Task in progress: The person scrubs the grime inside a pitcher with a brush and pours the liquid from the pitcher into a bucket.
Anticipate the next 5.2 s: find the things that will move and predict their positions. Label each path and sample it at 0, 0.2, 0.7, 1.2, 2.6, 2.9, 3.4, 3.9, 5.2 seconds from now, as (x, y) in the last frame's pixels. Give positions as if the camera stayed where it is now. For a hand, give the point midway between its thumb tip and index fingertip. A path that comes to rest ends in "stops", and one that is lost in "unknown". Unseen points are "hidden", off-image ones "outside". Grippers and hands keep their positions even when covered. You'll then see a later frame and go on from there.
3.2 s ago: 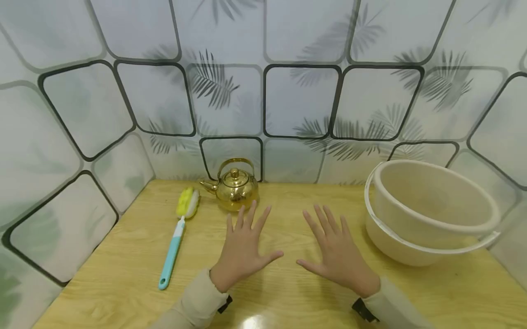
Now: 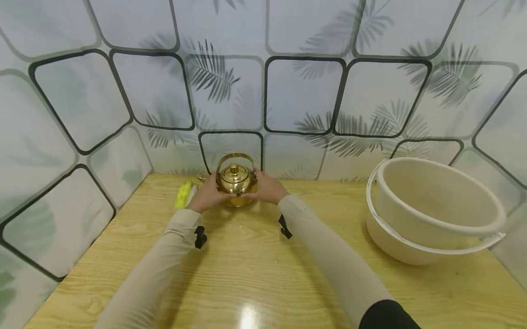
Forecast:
gold metal teapot: (236, 184) (236, 183) (238, 181) (245, 185) (252, 212) (252, 212) (252, 217) stops
gold teapot lid: (236, 173) (236, 172) (237, 170) (244, 174) (252, 201) (251, 201) stops
left hand: (230, 181) (231, 182) (233, 181) (241, 185) (246, 211) (245, 211) (229, 204) (229, 194) (230, 196)
right hand: (248, 180) (247, 181) (248, 180) (255, 187) (264, 212) (264, 213) (268, 202) (252, 193) (248, 199)

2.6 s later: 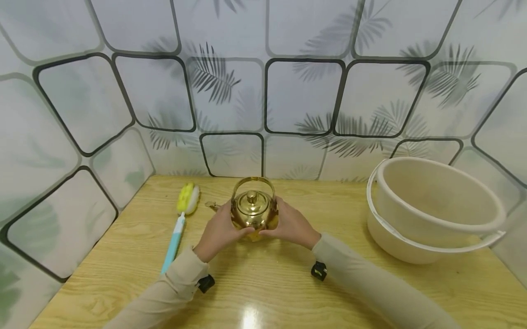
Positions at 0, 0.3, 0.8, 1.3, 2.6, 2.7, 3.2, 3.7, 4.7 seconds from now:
gold teapot lid: (253, 201) (252, 201) (252, 201) (252, 201) (249, 203) (249, 203) (250, 200) (254, 194) (302, 199)
left hand: (248, 211) (246, 211) (231, 204) (230, 195) stops
right hand: (265, 212) (265, 213) (269, 202) (253, 193) (249, 199) (249, 199) (249, 195) (251, 187) (297, 193)

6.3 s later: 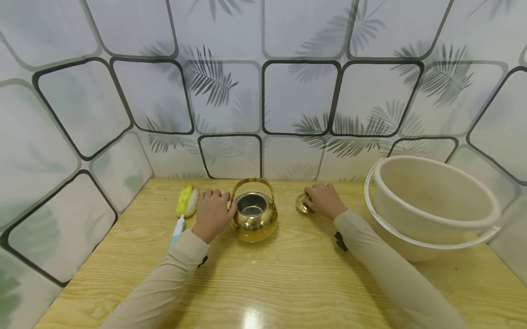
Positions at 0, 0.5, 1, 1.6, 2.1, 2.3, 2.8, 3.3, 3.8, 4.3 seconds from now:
right hand: (305, 200) (306, 202) (305, 203) (305, 199) (296, 192) (288, 193) (261, 206) (249, 217) (249, 222) (250, 223)

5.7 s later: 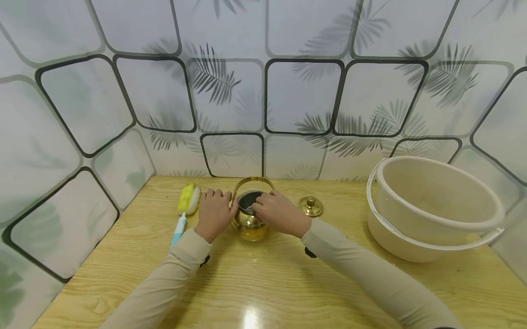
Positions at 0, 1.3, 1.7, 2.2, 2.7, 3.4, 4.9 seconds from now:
metal tea strainer basket: (251, 202) (252, 197) (251, 195) (261, 187) (278, 181) (293, 177) (283, 190)
right hand: (256, 213) (256, 208) (256, 205) (263, 198) (279, 191) (294, 185) (284, 196)

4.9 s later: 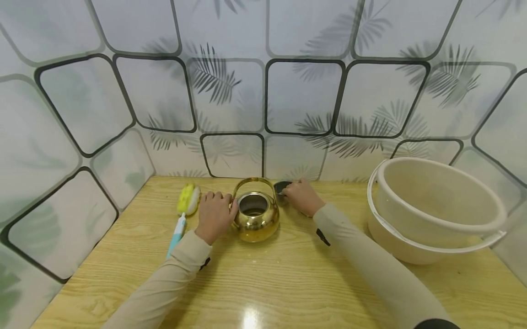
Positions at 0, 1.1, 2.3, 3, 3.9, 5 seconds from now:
right hand: (284, 197) (284, 201) (284, 199) (281, 191) (274, 197) (273, 194)

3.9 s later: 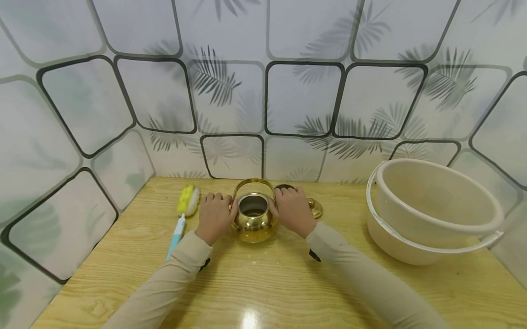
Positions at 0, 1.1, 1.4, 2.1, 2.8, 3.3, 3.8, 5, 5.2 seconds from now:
blue-handled yellow sponge brush: (179, 228) (179, 228) (179, 228) (179, 228) (179, 229) (179, 229) (177, 229) (150, 217) (148, 215)
left hand: (233, 202) (228, 200) (214, 209) (184, 236) (176, 248) (176, 244) (169, 247) (141, 227) (140, 224)

